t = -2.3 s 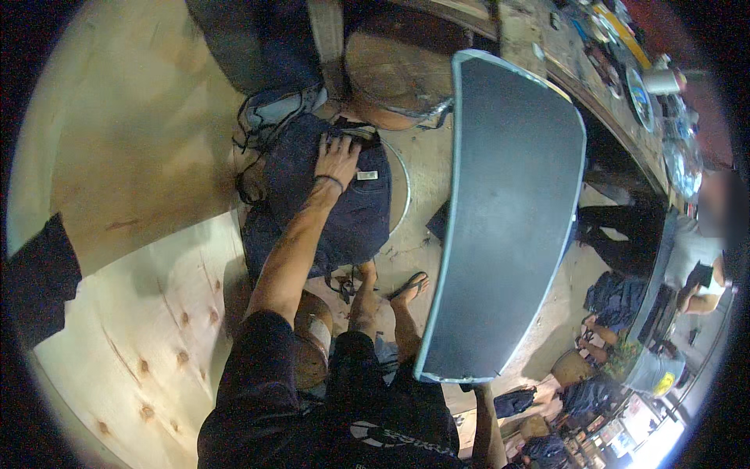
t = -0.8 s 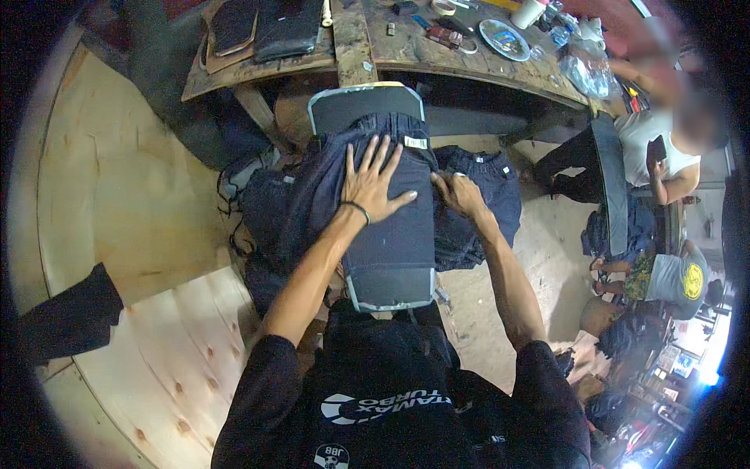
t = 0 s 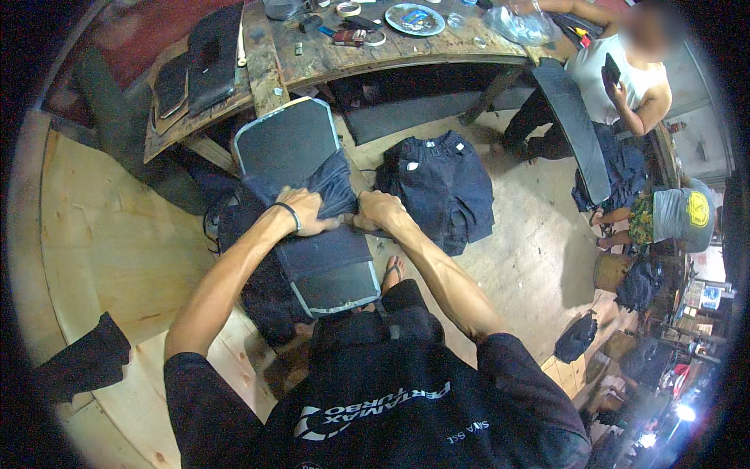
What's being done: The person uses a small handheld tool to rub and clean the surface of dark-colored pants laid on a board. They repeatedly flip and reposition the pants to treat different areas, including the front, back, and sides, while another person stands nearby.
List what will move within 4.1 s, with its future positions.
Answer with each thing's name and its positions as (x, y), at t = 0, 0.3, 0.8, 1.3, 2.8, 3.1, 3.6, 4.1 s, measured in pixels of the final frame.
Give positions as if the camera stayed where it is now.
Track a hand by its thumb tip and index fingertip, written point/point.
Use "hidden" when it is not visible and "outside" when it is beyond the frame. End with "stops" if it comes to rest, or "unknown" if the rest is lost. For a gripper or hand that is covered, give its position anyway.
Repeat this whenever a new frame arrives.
dark denim shorts with DIOR print: (307, 220) (303, 211) (306, 210) (294, 212) (299, 212) (296, 220) (345, 253) (314, 197)
small blue rubbing block: hidden hidden (312, 245) (343, 191) (326, 275) (324, 235) (241, 247) (315, 101)
left hand: (333, 224)/(308, 217) (304, 175)/(302, 165) (317, 173)/(285, 122) (325, 184)/(300, 133) (326, 175)/(296, 121) (318, 166)/(280, 126) (270, 284)/(265, 280) (304, 158)/(243, 149)
right hand: (341, 223)/(364, 212) (336, 220)/(366, 208) (316, 263)/(309, 231) (337, 195)/(347, 185) (321, 287)/(312, 259) (313, 251)/(310, 218) (246, 272)/(244, 234) (310, 122)/(318, 100)

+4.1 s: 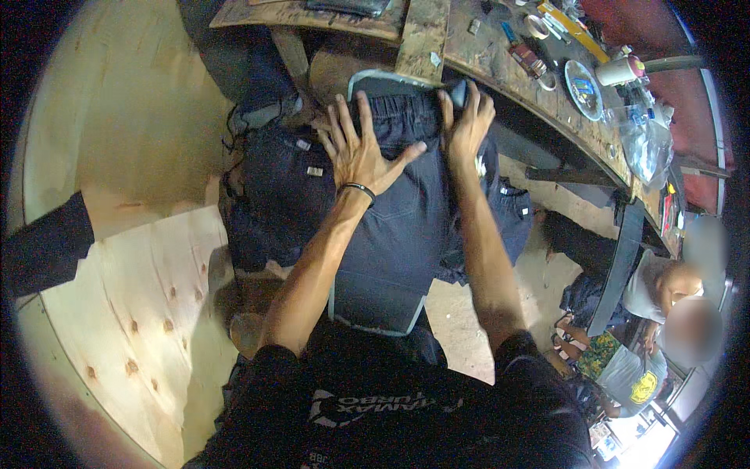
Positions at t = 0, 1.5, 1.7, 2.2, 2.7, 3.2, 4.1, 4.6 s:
dark denim shorts with DIOR print: (398, 199) (405, 180) (405, 184) (403, 167) (404, 192) (395, 217) (372, 292) (373, 269)
small blue rubbing block: (459, 95) (383, 240) (364, 274) (383, 209) hidden hidden hidden (413, 316)
left hand: (420, 157)/(359, 96) (440, 146)/(428, 72) (441, 145)/(432, 73) (444, 150)/(448, 79) (428, 132)/(417, 80) (337, 240)/(330, 229) (310, 317)/(296, 325) (377, 294)/(381, 243)
right hand: (438, 111)/(463, 96) (371, 251)/(381, 232) (351, 265)/(364, 243) (377, 209)/(389, 184) (461, 178)/(484, 156) (424, 284)/(449, 247) (396, 332)/(413, 300) (411, 293)/(415, 288)

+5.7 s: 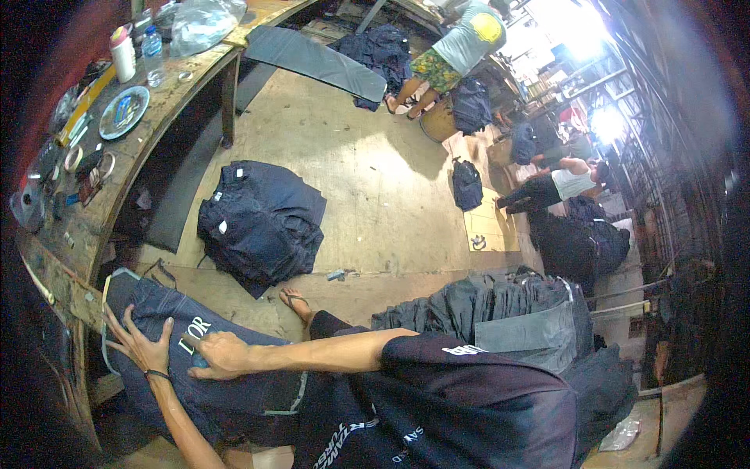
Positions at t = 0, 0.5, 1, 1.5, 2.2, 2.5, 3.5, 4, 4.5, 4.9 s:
dark denim shorts with DIOR print: (187, 358) (197, 363) (199, 358) (201, 359) (201, 356) (204, 357) (236, 364) (189, 341) stops
small blue rubbing block: (202, 360) (250, 393) (215, 378) (230, 371) (287, 375) (289, 367) (200, 327) (129, 297) (130, 297) (238, 366)
left hand: (160, 317)/(122, 301) (189, 313)/(161, 310) (191, 300)/(166, 301) (186, 297)/(162, 303) (184, 301)/(159, 312) (183, 300)/(155, 311) (216, 373)/(213, 387) (176, 331)/(162, 345) (167, 342)/(145, 350) (165, 328)/(140, 338)
right hand: (196, 374)/(189, 335) (261, 405)/(221, 385) (227, 381)/(196, 366) (252, 380)/(219, 368) (298, 376)/(267, 379) (291, 364)/(262, 355) (202, 340)/(179, 313) (135, 309)/(119, 278) (134, 312)/(120, 278) (259, 371)/(223, 360)

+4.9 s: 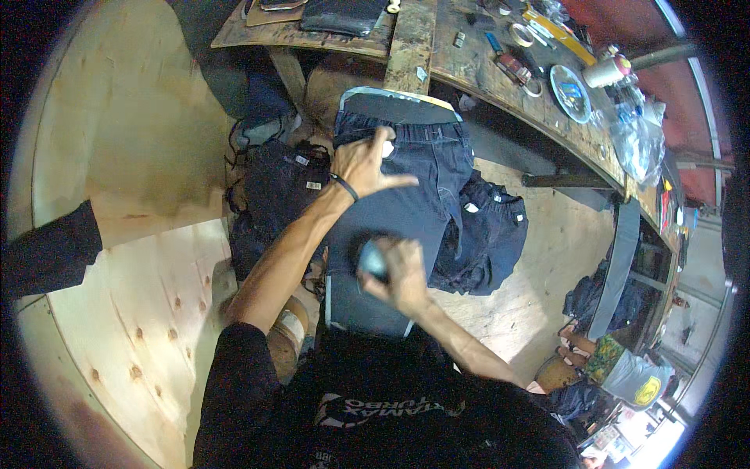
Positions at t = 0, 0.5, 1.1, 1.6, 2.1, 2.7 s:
dark denim shorts with DIOR print: (396, 205) (395, 202) (396, 204) (398, 201) (388, 210) (488, 301)
small blue rubbing block: (374, 259) (365, 269) (385, 281) (367, 245) hidden hidden
left hand: (410, 179)/(387, 139) (420, 167)/(385, 88) (417, 165)/(381, 88) (423, 165)/(390, 90) (351, 218)/(331, 189) (478, 309)/(483, 261)
right hand: (369, 281)/(380, 244) (358, 276)/(357, 242) (374, 290)/(379, 254) (363, 263)/(373, 232) (439, 211)/(430, 210) (523, 309)/(528, 309)

